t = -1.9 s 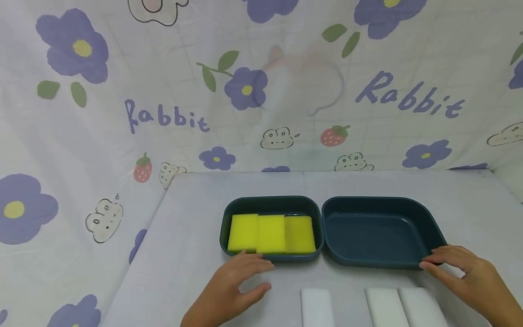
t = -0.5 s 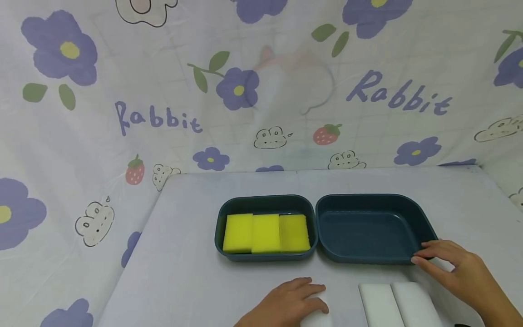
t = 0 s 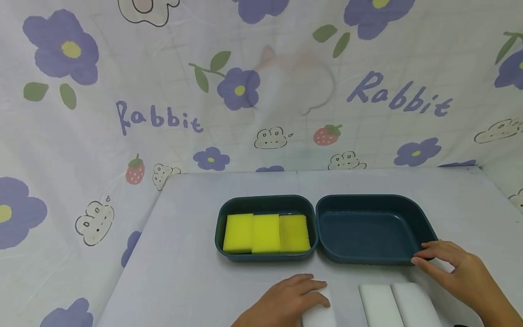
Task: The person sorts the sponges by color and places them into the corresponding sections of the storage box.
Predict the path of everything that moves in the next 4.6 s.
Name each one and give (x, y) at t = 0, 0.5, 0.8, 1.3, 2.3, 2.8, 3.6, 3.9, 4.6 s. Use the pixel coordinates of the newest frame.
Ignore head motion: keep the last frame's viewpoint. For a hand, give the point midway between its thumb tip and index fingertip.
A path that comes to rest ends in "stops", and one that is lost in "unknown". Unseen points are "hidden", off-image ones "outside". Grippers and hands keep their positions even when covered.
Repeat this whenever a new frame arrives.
white sponge: (319, 311) (330, 309) (335, 299) (340, 281) (346, 257) (357, 246) (348, 236) (339, 233) (334, 229)
left hand: (324, 306) (334, 307) (339, 298) (344, 280) (349, 257) (356, 243) (357, 240) stops

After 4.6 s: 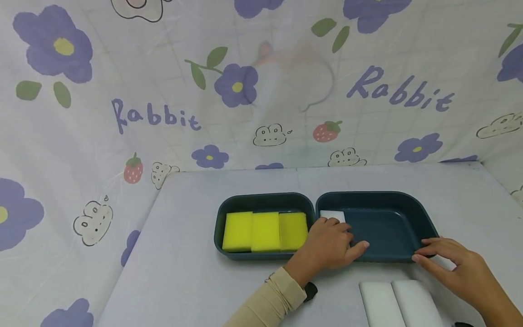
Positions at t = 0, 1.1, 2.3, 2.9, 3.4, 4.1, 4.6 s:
left hand: (354, 236) (369, 238) (384, 309) (383, 308) (385, 307) (381, 310) (380, 309)

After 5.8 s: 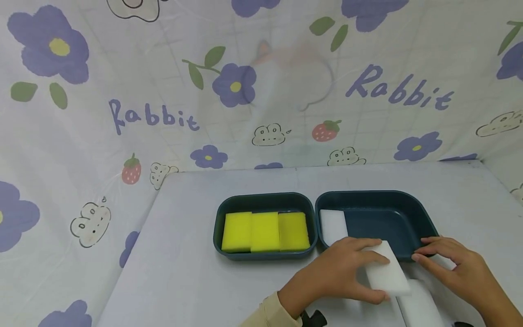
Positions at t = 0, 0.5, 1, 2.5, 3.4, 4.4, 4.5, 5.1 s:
white sponge: (385, 268) (383, 255) (374, 231) (363, 231) stops
left hand: (381, 268) (377, 252) (372, 231) (359, 228) (383, 234) (416, 309) (415, 310) (412, 311)

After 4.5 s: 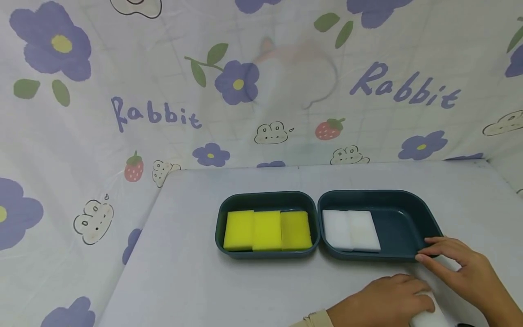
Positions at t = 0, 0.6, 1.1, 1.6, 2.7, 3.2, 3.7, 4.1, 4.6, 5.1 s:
white sponge: (425, 309) (423, 310) (418, 312) (412, 309) (401, 293) (406, 306) (400, 306) (403, 305) (393, 258) (386, 233)
left hand: (418, 310) (415, 311) (412, 312) (404, 309) (404, 287) (403, 277) (402, 304) (402, 306) (389, 260) (382, 232)

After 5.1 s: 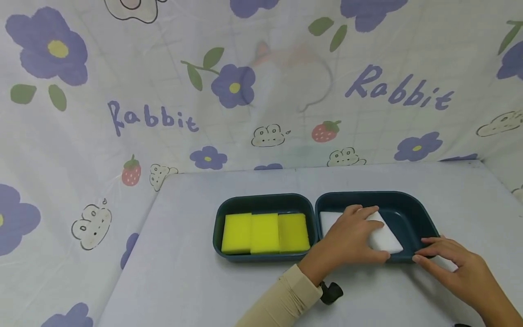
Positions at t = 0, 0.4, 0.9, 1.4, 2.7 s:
white sponge: (382, 233) (390, 228) (401, 233) (395, 233) (386, 231)
left hand: (379, 233) (386, 229) (397, 232) (389, 236) (354, 209)

